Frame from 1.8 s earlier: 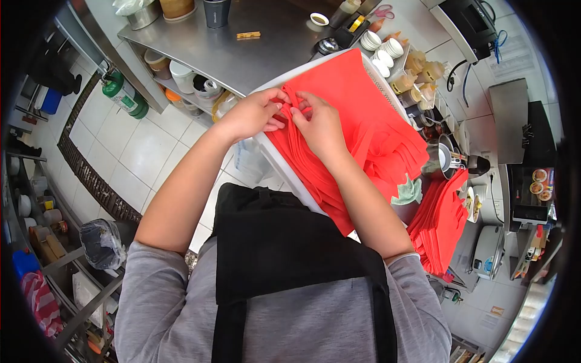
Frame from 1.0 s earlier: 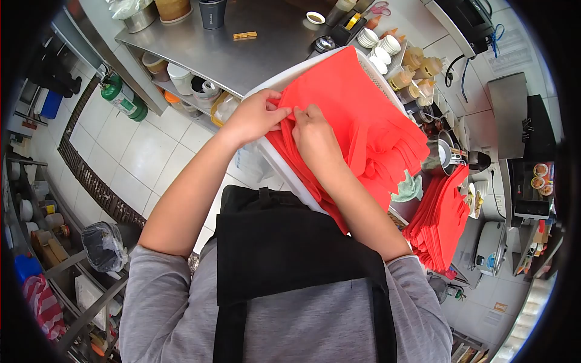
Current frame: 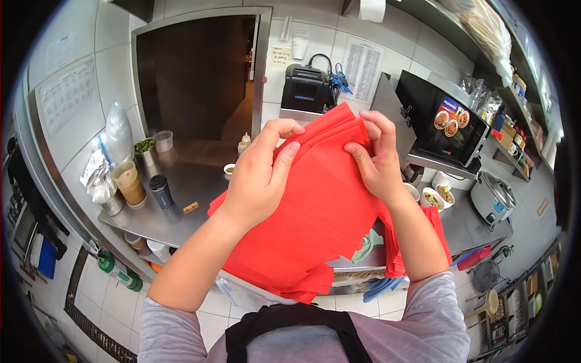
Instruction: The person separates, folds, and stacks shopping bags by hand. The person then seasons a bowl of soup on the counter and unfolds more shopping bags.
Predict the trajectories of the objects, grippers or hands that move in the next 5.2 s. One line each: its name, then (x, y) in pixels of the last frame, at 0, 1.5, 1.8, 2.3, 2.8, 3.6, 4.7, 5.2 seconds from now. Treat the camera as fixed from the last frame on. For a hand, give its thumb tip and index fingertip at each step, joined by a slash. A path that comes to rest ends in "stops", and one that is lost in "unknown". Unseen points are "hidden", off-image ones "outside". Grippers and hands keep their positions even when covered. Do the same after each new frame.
bunch of red shopping bags: (309, 200) (382, 205) (381, 207) (389, 208) (392, 204) (393, 209) (381, 198) (386, 188)
left hand: (298, 147)/(300, 134) (409, 162)/(408, 155) (406, 158)/(407, 153) (415, 161)/(416, 155) (416, 160)/(416, 157) (408, 191)/(403, 170) (344, 161)/(332, 136) (342, 167)/(335, 153)
right hand: (345, 145)/(360, 114) (420, 154)/(426, 147) (421, 156)/(428, 152) (427, 155)/(435, 153) (428, 158)/(437, 154) (434, 148)/(443, 143) (453, 176)/(448, 171) (454, 159)/(452, 157)

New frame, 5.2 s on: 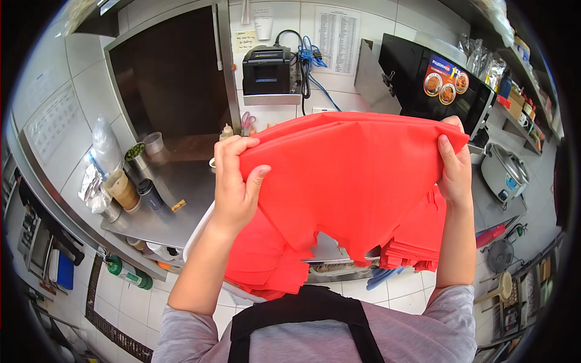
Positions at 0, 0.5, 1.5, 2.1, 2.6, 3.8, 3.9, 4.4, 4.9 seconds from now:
bunch of red shopping bags: (350, 177) (345, 197) (313, 188) (423, 141) (455, 161) (418, 213) stops
bunch of red shopping bags: (259, 252) (259, 252) (259, 252) (259, 252) (259, 252) (259, 252) (259, 252) (259, 252) (231, 236)
left hand: (267, 161)/(255, 145) (248, 179)/(247, 176) (322, 98)/(341, 100) (388, 39)/(403, 30) (440, 138)/(451, 129) (376, 228)/(391, 217) (358, 225)/(375, 211) (205, 258)/(198, 251) (195, 255)/(198, 254)
right hand: (440, 133)/(438, 131) (439, 152)/(450, 131) (380, 217)/(379, 212) (513, 179)/(515, 173) (502, 173)/(499, 159) (473, 247)/(472, 225) (473, 241)/(474, 219) (336, 246)/(325, 232) (229, 265)/(231, 257)

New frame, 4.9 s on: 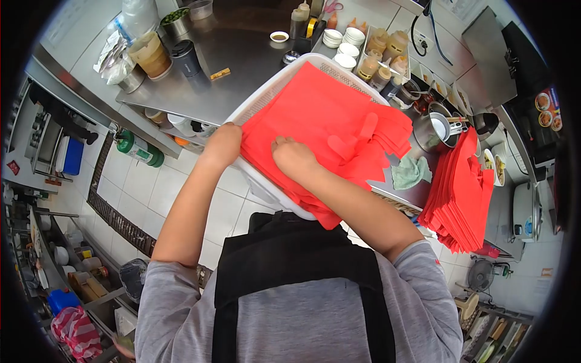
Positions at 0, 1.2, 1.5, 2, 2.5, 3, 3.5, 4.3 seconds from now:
bunch of red shopping bags: (318, 127) (321, 127) (320, 128) (305, 154) (342, 165) (393, 179) (425, 201) (420, 199)
left hand: (234, 138)/(238, 136) (247, 129)/(261, 124) (259, 146)/(272, 138) (311, 146)/(311, 135) (424, 119)/(441, 108) (486, 170)/(495, 154) (511, 210)/(513, 202) (502, 189)/(500, 185)
right hand: (275, 159)/(280, 150) (269, 146)/(273, 146) (291, 155)/(296, 153) (313, 169)/(315, 157) (439, 139)/(478, 123) (499, 173)/(513, 170) (505, 211)/(521, 207) (507, 189)/(520, 176)

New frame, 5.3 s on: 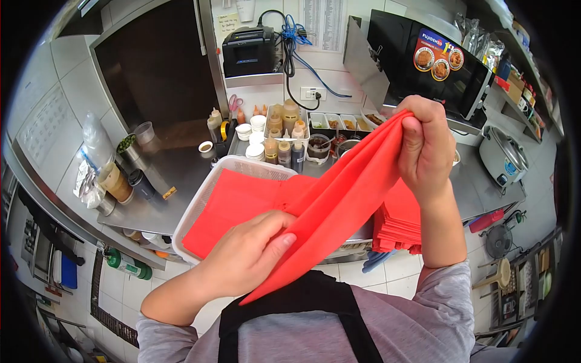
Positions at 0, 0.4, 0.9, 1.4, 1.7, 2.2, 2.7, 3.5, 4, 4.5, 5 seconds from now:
bunch of red shopping bags: (336, 204) (359, 157) (362, 164) (346, 162) (380, 154) (461, 145) (419, 196) (419, 201) stops
left hand: (295, 251)/(294, 226) (309, 204)/(297, 190) (265, 184)/(249, 172) (235, 96)/(241, 102) (292, 53)/(305, 50) (432, 119)/(438, 113) (385, 208)/(399, 204) (392, 196)/(387, 193) (438, 214)/(443, 192) (441, 241)/(460, 225) (444, 241)/(463, 229)
right hand: (391, 117)/(398, 107) (433, 39)/(426, 26) (468, 48)/(462, 49) (479, 85)/(466, 82) (484, 119)/(470, 116) (517, 165)/(515, 157) (456, 222)/(455, 217) (466, 223)/(456, 221) (458, 243)/(452, 243) (444, 244)/(439, 242) (445, 244)/(443, 241)

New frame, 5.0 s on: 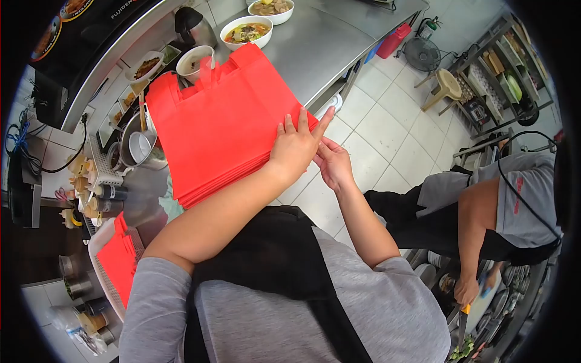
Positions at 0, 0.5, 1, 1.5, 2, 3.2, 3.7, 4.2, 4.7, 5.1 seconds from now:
thick bunch of red shopping bags: (118, 259) (118, 259) (118, 259) (118, 259) (118, 259) (131, 299) (134, 298) (132, 305) (137, 286) (138, 286)
left hand: (310, 142)/(328, 109) (201, 137)/(177, 111) (158, 176)/(189, 165) (95, 218)/(116, 200) (109, 273)/(100, 262) (117, 276)/(108, 267) (108, 258)/(102, 250) (97, 267)/(95, 252) (126, 291)/(103, 271) (109, 278)/(106, 267)
right hand: (318, 140)/(313, 136) (352, 121)/(334, 119) (328, 97)/(304, 101) (321, 216)/(323, 214) (311, 276)/(315, 272) (265, 304)/(268, 293) (157, 334)/(165, 314) (164, 330)/(172, 314) (158, 327)/(167, 310) (162, 324)/(164, 313)

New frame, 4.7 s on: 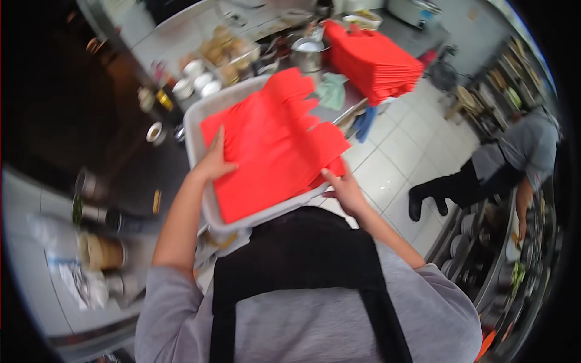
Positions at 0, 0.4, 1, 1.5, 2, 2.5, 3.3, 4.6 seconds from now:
thick bunch of red shopping bags: (268, 150) (268, 150) (318, 41) (509, 137) (524, 182) (537, 193) (537, 189) (489, 115)
left hand: (237, 162)/(220, 123) (226, 133)/(221, 125) (226, 12)/outside unknown
right hand: (325, 168)/(333, 154) (317, 176)/(318, 167) (379, 30)/outside unknown

